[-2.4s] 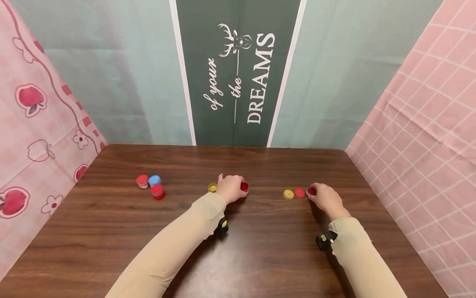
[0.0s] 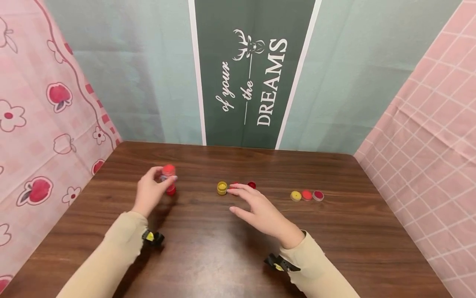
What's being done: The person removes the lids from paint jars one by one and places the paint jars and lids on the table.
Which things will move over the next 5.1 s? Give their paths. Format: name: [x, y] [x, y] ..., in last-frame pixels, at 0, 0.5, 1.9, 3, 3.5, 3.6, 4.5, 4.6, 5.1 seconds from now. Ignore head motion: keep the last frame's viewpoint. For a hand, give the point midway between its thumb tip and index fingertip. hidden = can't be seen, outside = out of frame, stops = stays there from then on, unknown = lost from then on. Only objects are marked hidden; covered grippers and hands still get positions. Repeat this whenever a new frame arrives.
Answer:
orange-red paint jar: [169, 174] [238, 200] [237, 207] [239, 199] stops
orange-red jar lid: [169, 169] [238, 196] [240, 202] [240, 195] stops
left hand: [174, 175] [243, 207] [248, 209] [246, 206] stops
right hand: [233, 202] [236, 203] [237, 207] [235, 201] [239, 208] [240, 209] [238, 202] stops

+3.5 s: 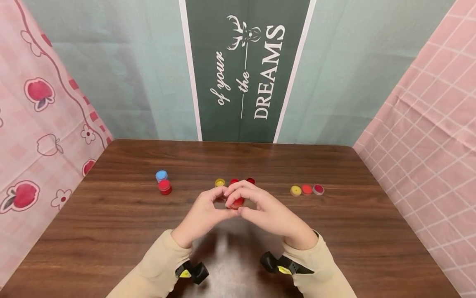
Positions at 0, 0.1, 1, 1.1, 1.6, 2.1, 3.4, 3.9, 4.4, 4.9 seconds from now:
orange-red jar lid: [237, 200] [237, 202] [237, 198] [235, 196] [238, 198] [231, 198] [230, 197] stops
right hand: [238, 210] [239, 211] [236, 203] [233, 202] [235, 202] [232, 207] [228, 202] stops

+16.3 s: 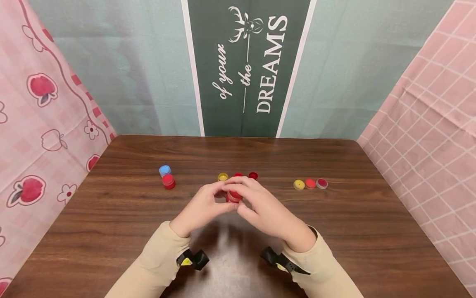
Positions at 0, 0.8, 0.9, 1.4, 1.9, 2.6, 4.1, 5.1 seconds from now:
orange-red paint jar: [233, 198] [232, 198] [233, 198] [235, 197] [235, 199] [233, 199] [232, 202] [220, 190]
orange-red jar lid: [235, 194] [235, 194] [235, 195] [236, 192] [237, 193] [235, 194] [262, 203] [302, 197]
left hand: [243, 200] [243, 201] [244, 202] [243, 202] [244, 203] [244, 203] [240, 207] [226, 194]
right hand: [233, 197] [235, 198] [234, 198] [238, 200] [234, 197] [235, 200] [260, 207] [307, 202]

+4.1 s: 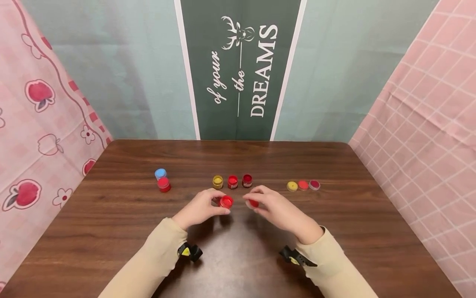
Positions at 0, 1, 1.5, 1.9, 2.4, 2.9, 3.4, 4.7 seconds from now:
orange-red paint jar: [226, 203] [215, 192] [216, 193] [216, 193] [216, 193] [216, 193] [216, 193] hidden
orange-red jar lid: [253, 202] [293, 197] stops
crimson paint jar with lid: [164, 185] [164, 185] [164, 185] [164, 184] [174, 182] [219, 199] [233, 198] [229, 198]
left hand: [233, 207] [221, 196] [174, 188] [165, 188] [178, 186] [229, 204] [242, 208] [239, 207]
right hand: [253, 207] [299, 203] [300, 204] [294, 204] [263, 201] [228, 200] [235, 204] [230, 202]

